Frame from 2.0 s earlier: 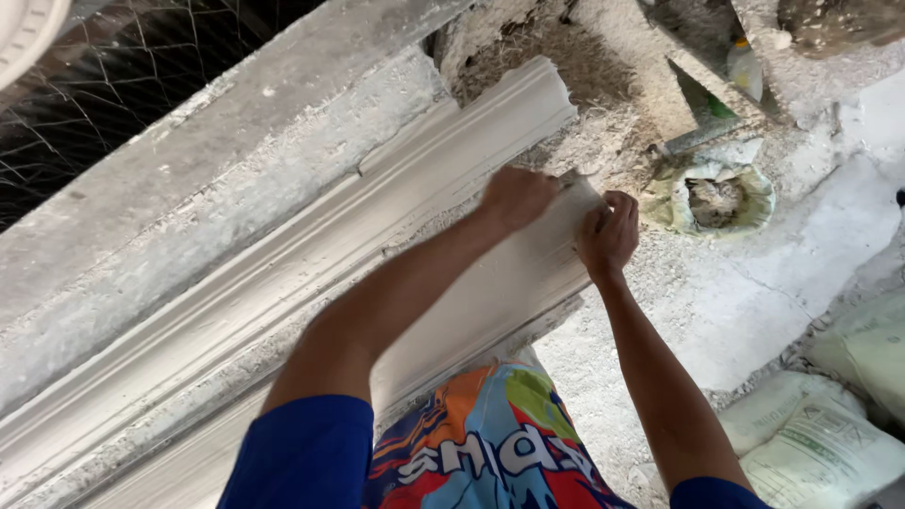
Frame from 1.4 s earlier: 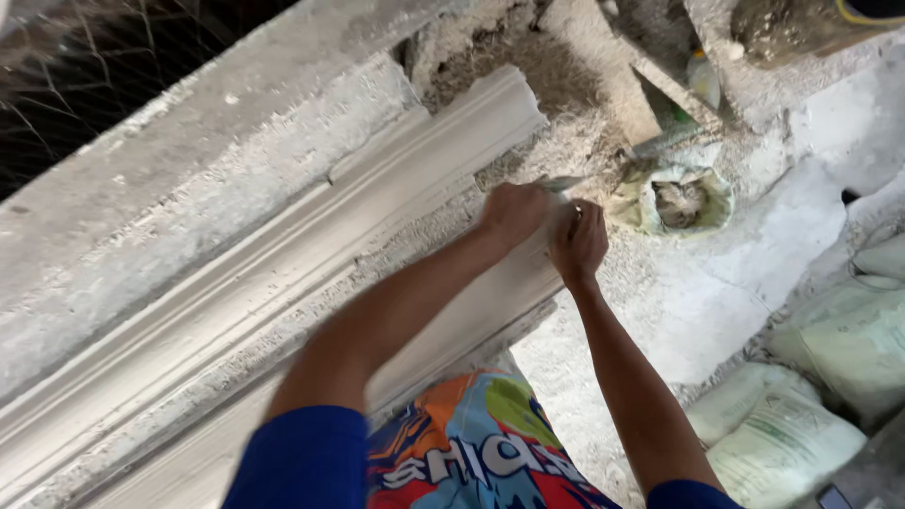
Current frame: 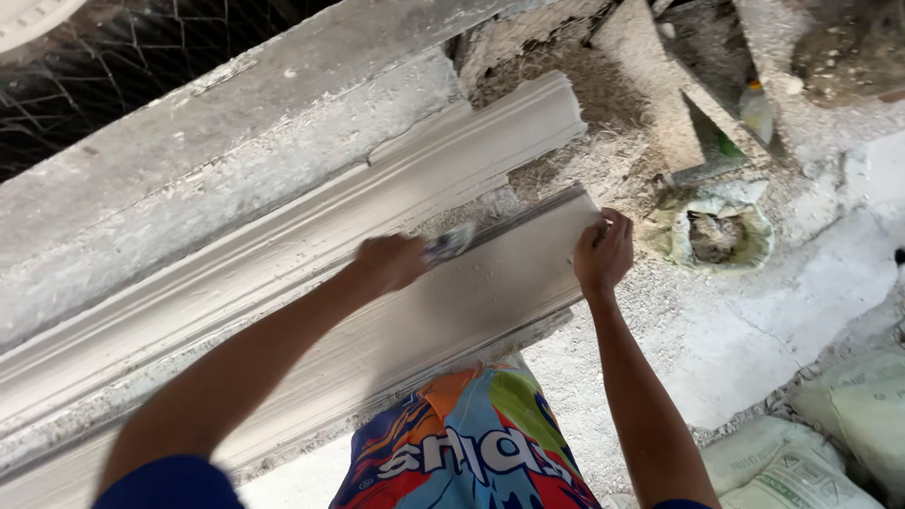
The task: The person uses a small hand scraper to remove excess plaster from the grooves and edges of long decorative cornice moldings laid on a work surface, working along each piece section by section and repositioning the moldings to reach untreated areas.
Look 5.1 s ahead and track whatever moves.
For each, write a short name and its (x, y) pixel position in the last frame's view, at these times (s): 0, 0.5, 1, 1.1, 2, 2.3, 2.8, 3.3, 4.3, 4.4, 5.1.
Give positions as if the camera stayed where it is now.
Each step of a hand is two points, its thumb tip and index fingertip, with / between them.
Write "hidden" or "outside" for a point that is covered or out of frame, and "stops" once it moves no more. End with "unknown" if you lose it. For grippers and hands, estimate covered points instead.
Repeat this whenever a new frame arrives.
small metal hand scraper: (443, 245) (496, 206) (368, 356) (334, 377) outside outside outside outside outside outside outside
left hand: (421, 259)/(413, 261) (490, 225)/(462, 215) (370, 386)/(362, 370) (342, 407)/(328, 390) outside/(161, 497) outside outside outside outside outside outside
right hand: (600, 220)/(605, 206) (601, 213)/(607, 196) (483, 242)/(469, 235) (433, 265)/(420, 259) (193, 496)/(202, 492) (165, 507)/(176, 506) outside outside outside outside outside

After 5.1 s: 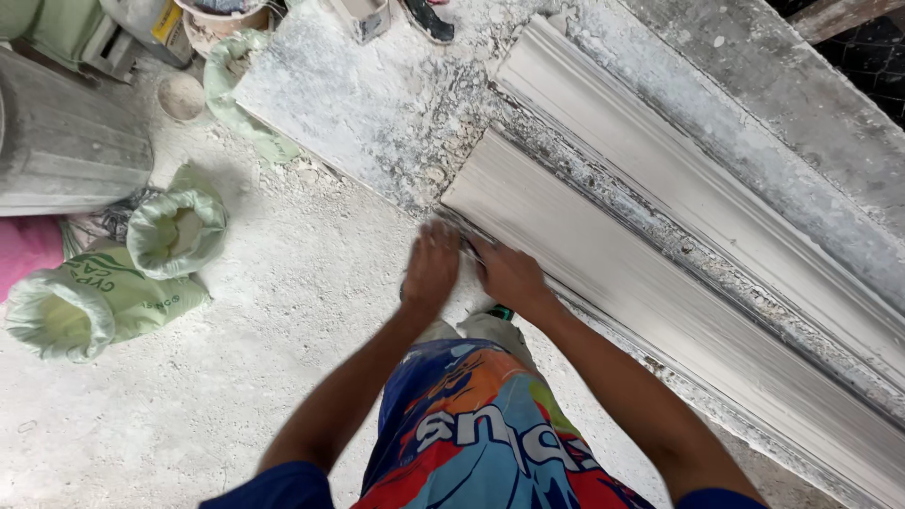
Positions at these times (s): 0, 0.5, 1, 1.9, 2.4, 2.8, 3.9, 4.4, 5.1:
small metal hand scraper: (468, 247) (517, 293) (484, 248) (548, 291) (610, 339) (447, 237) (643, 361) (552, 307) (564, 310)
left hand: (449, 250)/(448, 224) (514, 328)/(502, 288) (452, 260)/(469, 240) (515, 292)/(536, 290) (588, 348)/(590, 341) (413, 235)/(454, 239) (630, 368)/(618, 367) (537, 298)/(560, 299) (546, 310)/(564, 301)
right hand: (479, 266)/(473, 238) (506, 338)/(519, 309) (519, 376)/(524, 352) (578, 414)/(582, 403) (577, 412)/(580, 399) (536, 457)/(536, 445) (593, 428)/(597, 417) outside/(559, 496) outside/(582, 497)

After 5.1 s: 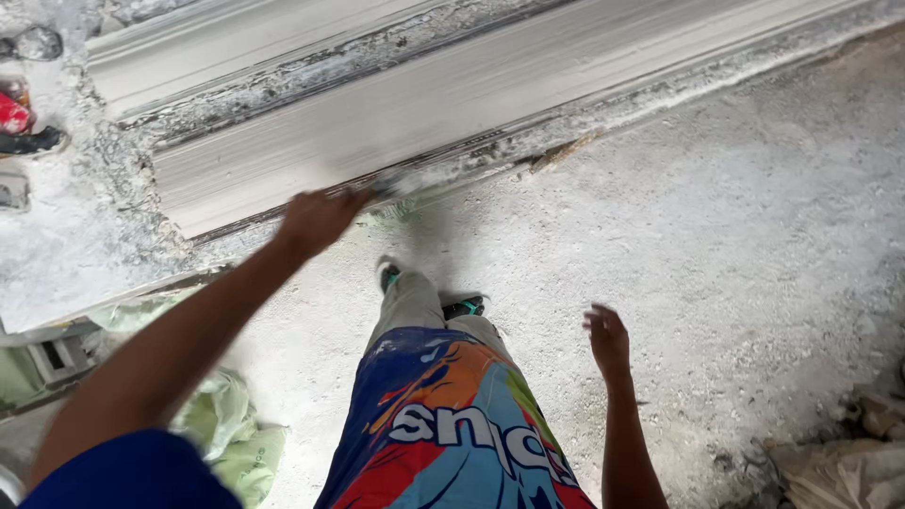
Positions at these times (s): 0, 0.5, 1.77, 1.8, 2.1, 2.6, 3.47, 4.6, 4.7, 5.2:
small metal hand scraper: (382, 192) (490, 149) (418, 175) (440, 166) (605, 102) (462, 167) (593, 123) (645, 77) (574, 103) (770, 38)
left hand: (364, 209)/(376, 186) (474, 164)/(473, 155) (411, 190)/(404, 173) (430, 184)/(423, 165) (593, 127)/(588, 97) (460, 190)/(467, 173) (578, 145)/(580, 141) (628, 95)/(629, 69) (573, 110)/(563, 90) (754, 62)/(758, 21)
right hand: (590, 305)/(588, 293) (572, 224)/(569, 208) (617, 269)/(615, 259) (619, 256)/(616, 246) (678, 174)/(672, 160) (686, 173)/(684, 160) (678, 138)/(679, 123) (775, 66)/(780, 42) (791, 73)/(800, 44) outside

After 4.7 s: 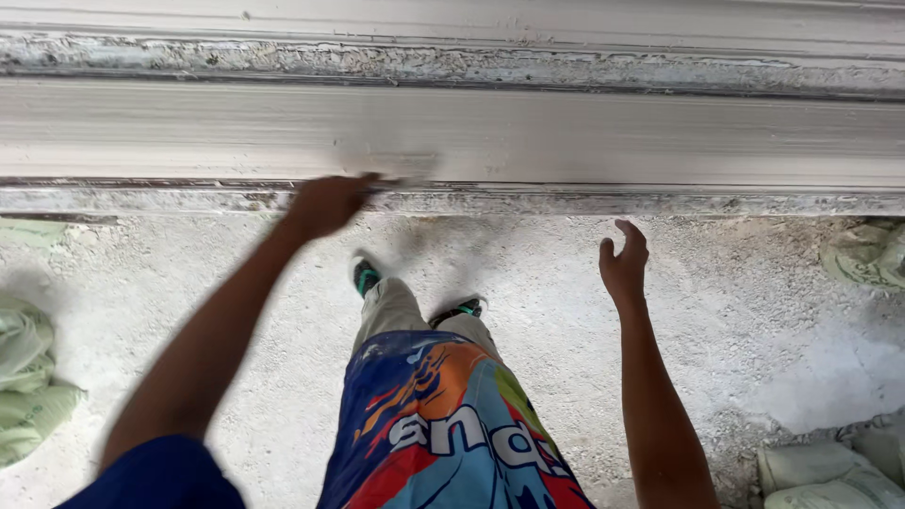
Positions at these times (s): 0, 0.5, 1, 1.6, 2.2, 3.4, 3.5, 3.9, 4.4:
small metal hand scraper: (392, 184) (589, 191) (393, 209) (429, 214) (546, 209) (517, 185) (606, 187) (557, 198) (557, 207)
left hand: (382, 191)/(389, 167) (571, 207)/(584, 171) (365, 226)/(391, 207) (400, 227)/(433, 209) (532, 219)/(533, 221) (512, 191)/(521, 155) (580, 201)/(610, 159) (518, 202)/(556, 186) (536, 204)/(580, 201)
right hand: (602, 229)/(617, 207) (649, 180)/(651, 150) (643, 174)/(656, 141) (652, 195)/(655, 149) (667, 203)/(658, 152) (730, 192)/(742, 141) (734, 193)/(743, 142) (756, 226)/(763, 201) (708, 187)/(731, 148)

